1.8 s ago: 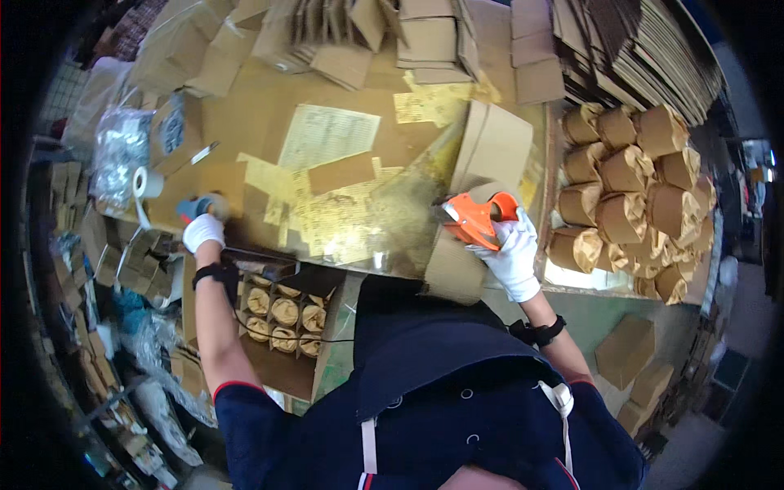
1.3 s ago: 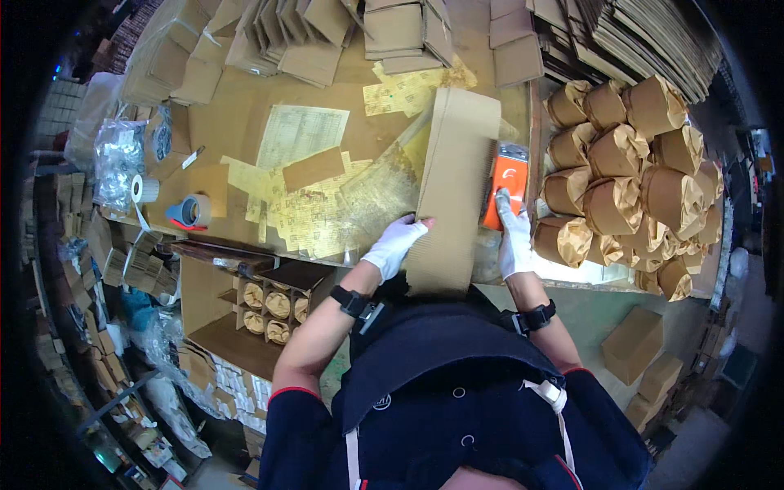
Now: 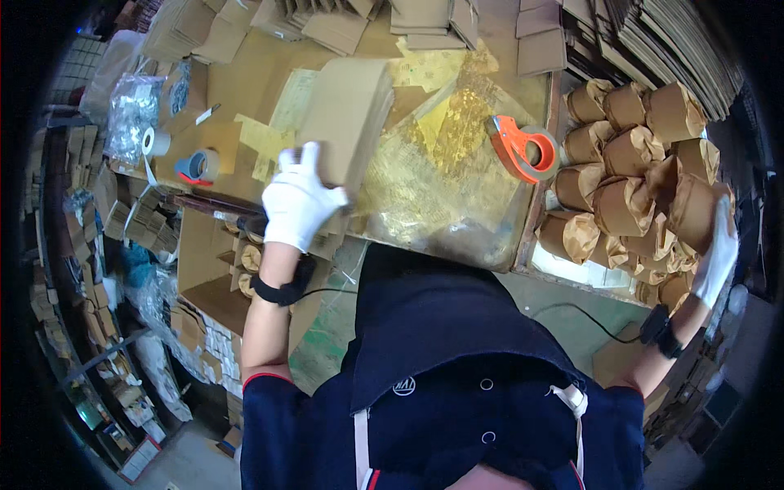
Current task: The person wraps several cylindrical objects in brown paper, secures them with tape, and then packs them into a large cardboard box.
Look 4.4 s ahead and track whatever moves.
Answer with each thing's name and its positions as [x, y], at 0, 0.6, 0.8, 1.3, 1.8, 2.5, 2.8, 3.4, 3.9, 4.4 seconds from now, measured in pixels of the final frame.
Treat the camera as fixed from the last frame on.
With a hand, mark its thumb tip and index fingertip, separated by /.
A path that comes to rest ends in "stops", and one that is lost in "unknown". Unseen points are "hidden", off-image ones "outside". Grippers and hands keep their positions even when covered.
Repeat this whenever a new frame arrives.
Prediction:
orange tape dispenser: [524, 149] [524, 149] [524, 149] [524, 149] [524, 149] [483, 216] [491, 221] [515, 160] [520, 154] [520, 154]
brown paper-wrapped cylinder: [691, 208] [416, 206] [423, 189] [419, 171] [436, 180] [437, 181] [430, 169] [403, 236] [424, 62] [424, 62]
corrugated paper strip: [337, 122] [425, 166] [432, 168] [420, 169] [436, 181] [437, 181] [430, 170] [404, 226] [424, 75] [424, 75]
left hand: [344, 195]/[308, 143] [414, 254]/[430, 239] [429, 189]/[425, 156] [408, 170]/[380, 128] [436, 212]/[443, 184] [445, 219]/[432, 158] [435, 203]/[426, 146] [393, 263]/[385, 242] [360, 171]/[346, 130] [318, 207]/[285, 166]
right hand: [720, 211]/[723, 196] [446, 170]/[444, 184] [444, 139]/[470, 133] [444, 135]/[447, 115] [460, 131]/[451, 138] [490, 215]/[502, 237] [494, 214]/[502, 237] [509, 168]/[533, 180] [673, 120]/[684, 122] [701, 107]/[696, 101]

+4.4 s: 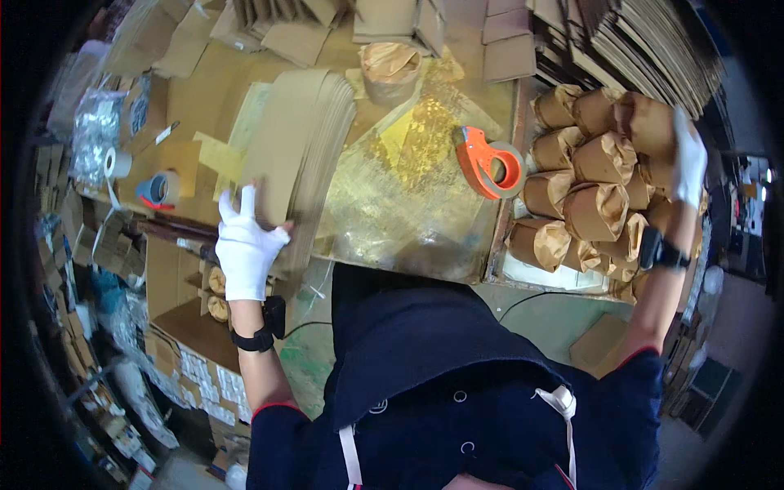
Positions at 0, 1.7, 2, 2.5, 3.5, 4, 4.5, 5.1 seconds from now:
orange tape dispenser: [489, 163] [493, 157] [493, 196] [455, 228] [469, 181] [475, 159] stops
brown paper-wrapped cylinder: [390, 71] [390, 71] [390, 71] [390, 71] [385, 60] [395, 126] [199, 322] [175, 305]
brown paper-wrapped cylinder: [647, 124] [420, 186] [414, 190] [406, 175] [382, 227] [242, 328] [184, 272] [178, 288]
corrugated paper strip: [390, 86] [390, 86] [390, 86] [390, 86] [394, 109] [397, 125] [224, 321] [186, 298]
corrugated paper strip: [287, 159] [420, 187] [414, 191] [403, 176] [388, 225] [258, 322] [194, 269] hidden
left hand: [285, 227]/[250, 185] [417, 225]/[406, 167] [414, 231]/[399, 166] [406, 214]/[402, 150] [387, 260]/[386, 259] [250, 325]/[242, 310] [188, 277]/[190, 280] [226, 286]/[221, 285]
right hand: [681, 114]/[676, 107] [475, 177]/[504, 176] [499, 191]/[487, 203] [457, 225]/[468, 249] [373, 63]/[391, 66] [411, 86]/[403, 82] [217, 319]/[220, 316] [184, 306]/[189, 300]

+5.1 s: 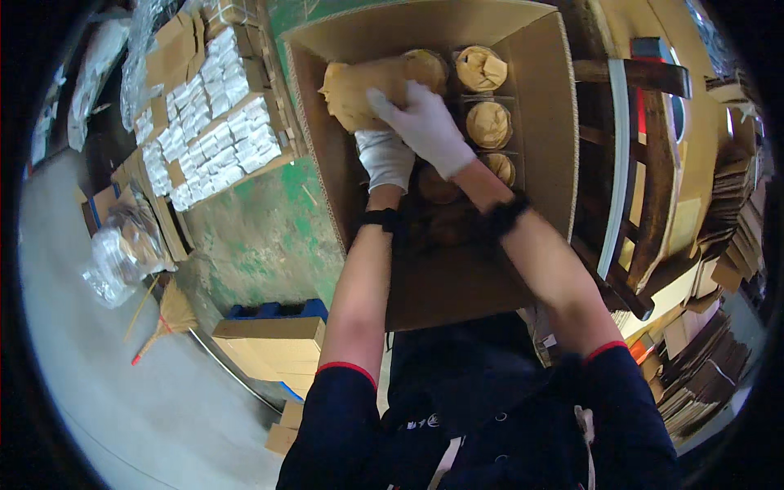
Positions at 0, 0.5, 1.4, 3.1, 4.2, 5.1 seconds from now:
orange tape dispenser: [636, 355] [636, 355] [636, 355] [636, 355] [591, 383] [633, 343]
brown paper-wrapped cylinder: [374, 93] [450, 85] hidden hidden hidden hidden
brown paper-wrapped cylinder: [425, 88] [393, 91] hidden hidden hidden hidden
brown paper-wrapped cylinder: hidden hidden [619, 417] [636, 368] [643, 376] [621, 370]
corrugated paper strip: hidden hidden [670, 317] [635, 367] [641, 373] [619, 366]
left hand: [403, 129]/[390, 113] [438, 210]/[443, 183] [607, 286]/[650, 259] [617, 356]/[628, 354] [608, 354]/[640, 347] [602, 336]/[603, 316]
right hand: [371, 105]/[377, 102] [422, 250]/[428, 230] [609, 409]/[608, 420] [646, 335]/[643, 321] [597, 387]/[576, 383] [627, 335]/[627, 346]

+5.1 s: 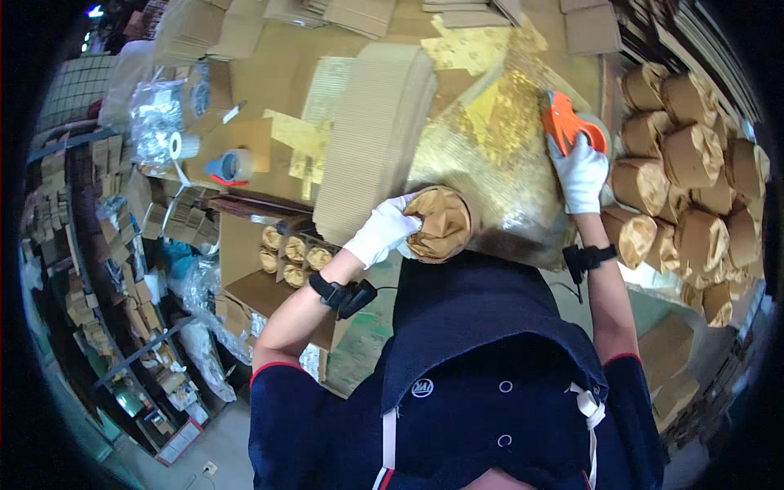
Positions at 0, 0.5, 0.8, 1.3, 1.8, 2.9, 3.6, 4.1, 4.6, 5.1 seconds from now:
orange tape dispenser: [572, 129] [574, 130] [583, 137] [579, 116] [579, 116] [579, 116] [580, 123] [518, 197] [536, 227] [574, 141]
brown paper-wrapped cylinder: [437, 224] [274, 62] [273, 44] stops
brown paper-wrapped cylinder: [628, 235] [628, 235] [628, 235] [612, 226] [612, 246] [475, 151] [514, 178] [488, 152] [497, 196] [431, 214]
corrugated paper strip: [445, 220] [283, 64] [282, 48] stops
corrugated paper strip: hidden hidden hidden [373, 129] [468, 140] [475, 141] [514, 178] [488, 152] [498, 196] [444, 211]
left hand: [420, 221]/[422, 202] [255, 69]/[267, 71] [275, 60]/[294, 65] [368, 210]/[333, 158] [484, 218]/[453, 173] [464, 137]/[447, 110] [506, 219]/[507, 156] [480, 194]/[487, 138] [486, 227]/[481, 168] [402, 220]/[412, 197]
right hand: [552, 137]/[576, 141] [562, 142]/[583, 144] [567, 148]/[588, 146] [605, 189]/[624, 185] [624, 239]/[626, 245] [494, 110]/[514, 118] [579, 130]/[578, 145] [529, 211]/[527, 225] [535, 221]/[543, 240] [662, 130]/[663, 125]

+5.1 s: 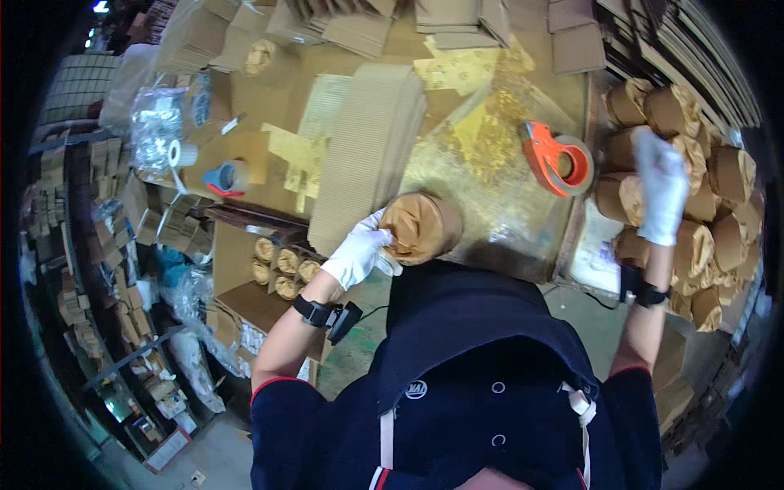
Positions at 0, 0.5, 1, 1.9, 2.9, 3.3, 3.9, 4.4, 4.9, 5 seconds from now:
orange tape dispenser: [556, 159] [556, 159] [556, 159] [556, 159] [556, 159] [552, 149] [532, 227] [554, 174] [559, 163] [559, 163]
brown paper-wrapped cylinder: [419, 228] [260, 117] [260, 100] stops
brown paper-wrapped cylinder: [686, 162] [672, 165] [676, 171] [502, 202] [481, 176] [496, 186] [475, 171] [448, 229] [372, 207] [315, 173]
corrugated paper strip: [431, 225] [270, 118] [271, 103] stops
corrugated paper strip: hidden hidden [370, 152] [463, 169] [479, 176] [496, 187] [476, 171] [458, 220] [387, 205] [330, 168]
left hand: [392, 235]/[402, 212] [244, 129]/[252, 127] [376, 229]/[331, 184] [463, 259]/[473, 240] [482, 219]/[484, 193] [495, 228]/[484, 164] [473, 208]/[469, 148] [432, 262]/[410, 208] [341, 225]/[349, 218] [288, 196]/[292, 196]
right hand: [642, 142]/[644, 137] [672, 161]/[687, 162] [682, 170]/[675, 155] [530, 173]/[520, 164] [501, 119]/[494, 130] [549, 173]/[568, 178] [539, 225]/[545, 240] [537, 181]/[559, 183] [643, 191]/[650, 189] [636, 202]/[650, 207]

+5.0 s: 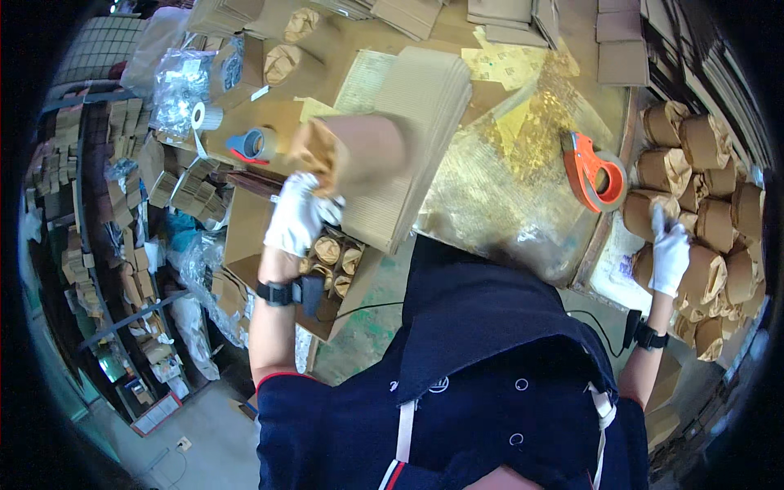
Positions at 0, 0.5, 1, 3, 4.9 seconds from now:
orange tape dispenser: [594, 171] [594, 171] [594, 171] [586, 228] [606, 229]
brown paper-wrapped cylinder: [347, 152] [281, 114] stops
brown paper-wrapped cylinder: [649, 213] [650, 214] [648, 251] [522, 193] [277, 166]
corrugated paper strip: [363, 148] [292, 118] stops
corrugated paper strip: hidden [406, 145] [418, 143] [519, 191] [285, 167]
left hand: [313, 173]/[317, 174] [346, 157]/[340, 150] [440, 220]/[410, 172] [520, 237]/[521, 169] [256, 181]/[248, 170]
right hand: [657, 220]/[669, 226] [643, 223]/[656, 230] [678, 239]/[672, 228] [595, 228]/[583, 236] [665, 171]/[671, 162]

